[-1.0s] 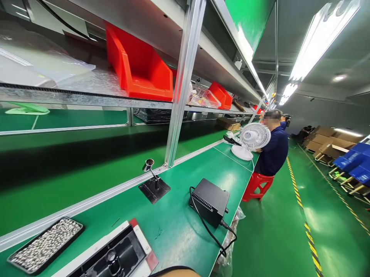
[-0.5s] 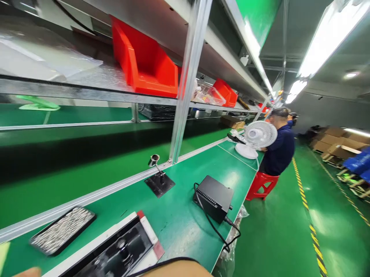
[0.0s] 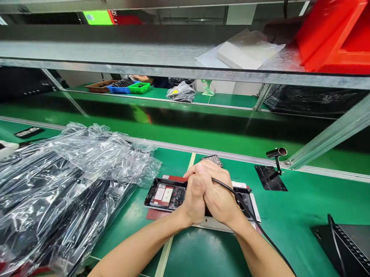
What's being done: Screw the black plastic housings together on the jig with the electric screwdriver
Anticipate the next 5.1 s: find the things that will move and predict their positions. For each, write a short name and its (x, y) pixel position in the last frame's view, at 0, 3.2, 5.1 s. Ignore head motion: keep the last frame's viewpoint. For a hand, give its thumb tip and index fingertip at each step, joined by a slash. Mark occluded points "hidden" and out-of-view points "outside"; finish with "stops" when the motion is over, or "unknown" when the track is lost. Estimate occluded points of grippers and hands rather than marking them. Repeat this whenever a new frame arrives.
left hand: (201, 176)/(215, 184) (198, 163)/(223, 176) unknown

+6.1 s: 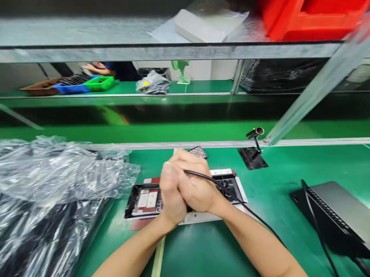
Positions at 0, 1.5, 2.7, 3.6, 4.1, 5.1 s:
left hand: (166, 165)/(185, 178) (173, 163)/(190, 175) (167, 164)/(186, 177) (166, 165)/(184, 177) (168, 165)/(186, 178) (178, 165)/(194, 179)
right hand: (168, 164)/(165, 183) (174, 159)/(172, 181) (174, 159)/(175, 182) (173, 161)/(178, 183) (174, 161)/(177, 183) (173, 164)/(167, 183)

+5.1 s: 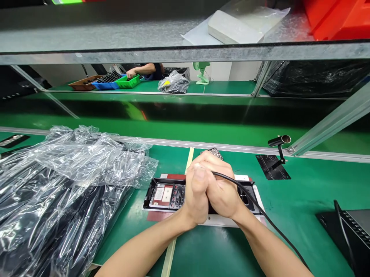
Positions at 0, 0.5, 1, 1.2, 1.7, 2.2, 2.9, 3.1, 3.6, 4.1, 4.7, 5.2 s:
yellow-handled corded electric screwdriver: (209, 189) (202, 189) (187, 194) (188, 194) (189, 195) (191, 195) (188, 196) stops
left hand: (203, 167)/(216, 183) (188, 171)/(196, 183) (193, 191)/(194, 192) (194, 194)/(196, 195) stops
right hand: (199, 166)/(191, 183) (202, 166)/(207, 193) (200, 164)/(203, 193) (202, 164)/(204, 195) (205, 168)/(203, 196) (207, 168)/(204, 194) (202, 168)/(203, 196) (203, 169)/(204, 197) (205, 169)/(204, 198) (204, 169)/(205, 199) (203, 172)/(204, 201) (202, 171)/(204, 200)

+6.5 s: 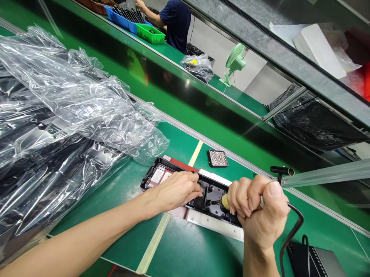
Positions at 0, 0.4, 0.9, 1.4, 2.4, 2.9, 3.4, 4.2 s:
yellow-handled corded electric screwdriver: (232, 200) (233, 201) (248, 198) (242, 188) (237, 185) (240, 179) (261, 186) (266, 186)
left hand: (201, 193)/(201, 193) (201, 193)/(201, 194) (201, 193)/(200, 194) (201, 193)/(201, 193) (201, 192)/(199, 194) (202, 193)/(200, 194) (206, 193)/(206, 195) (248, 156)/(252, 170)
right hand: (269, 179)/(257, 212) (269, 186)/(260, 215) (304, 184)/(289, 212) (279, 168)/(272, 194) (276, 166)/(267, 189) (271, 156)/(258, 179) (271, 157)/(258, 177) (272, 158)/(253, 176)

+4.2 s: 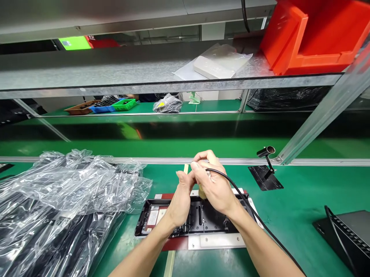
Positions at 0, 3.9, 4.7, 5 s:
yellow-handled corded electric screwdriver: (203, 187) (200, 181) stops
left hand: (182, 171)/(209, 174) (190, 161)/(204, 177) unknown
right hand: (193, 165)/(197, 183) (188, 167)/(188, 179) (190, 167)/(187, 176) (190, 169)/(189, 175)

